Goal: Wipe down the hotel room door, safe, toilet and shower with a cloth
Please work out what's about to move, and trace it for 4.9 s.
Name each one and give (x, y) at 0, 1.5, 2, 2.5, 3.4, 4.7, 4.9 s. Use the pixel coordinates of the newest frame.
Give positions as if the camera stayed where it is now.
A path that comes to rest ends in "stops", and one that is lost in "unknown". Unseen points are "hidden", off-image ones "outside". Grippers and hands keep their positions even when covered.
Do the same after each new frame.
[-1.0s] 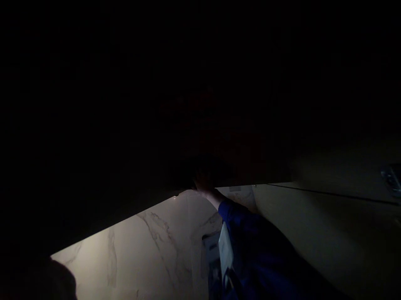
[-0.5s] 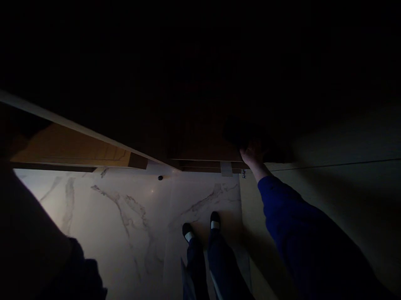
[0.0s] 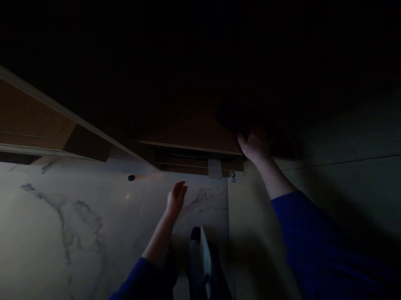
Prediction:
yellow card with black stripes: (215, 168) hidden (207, 205) (207, 198) (215, 168) (222, 158) (223, 158)

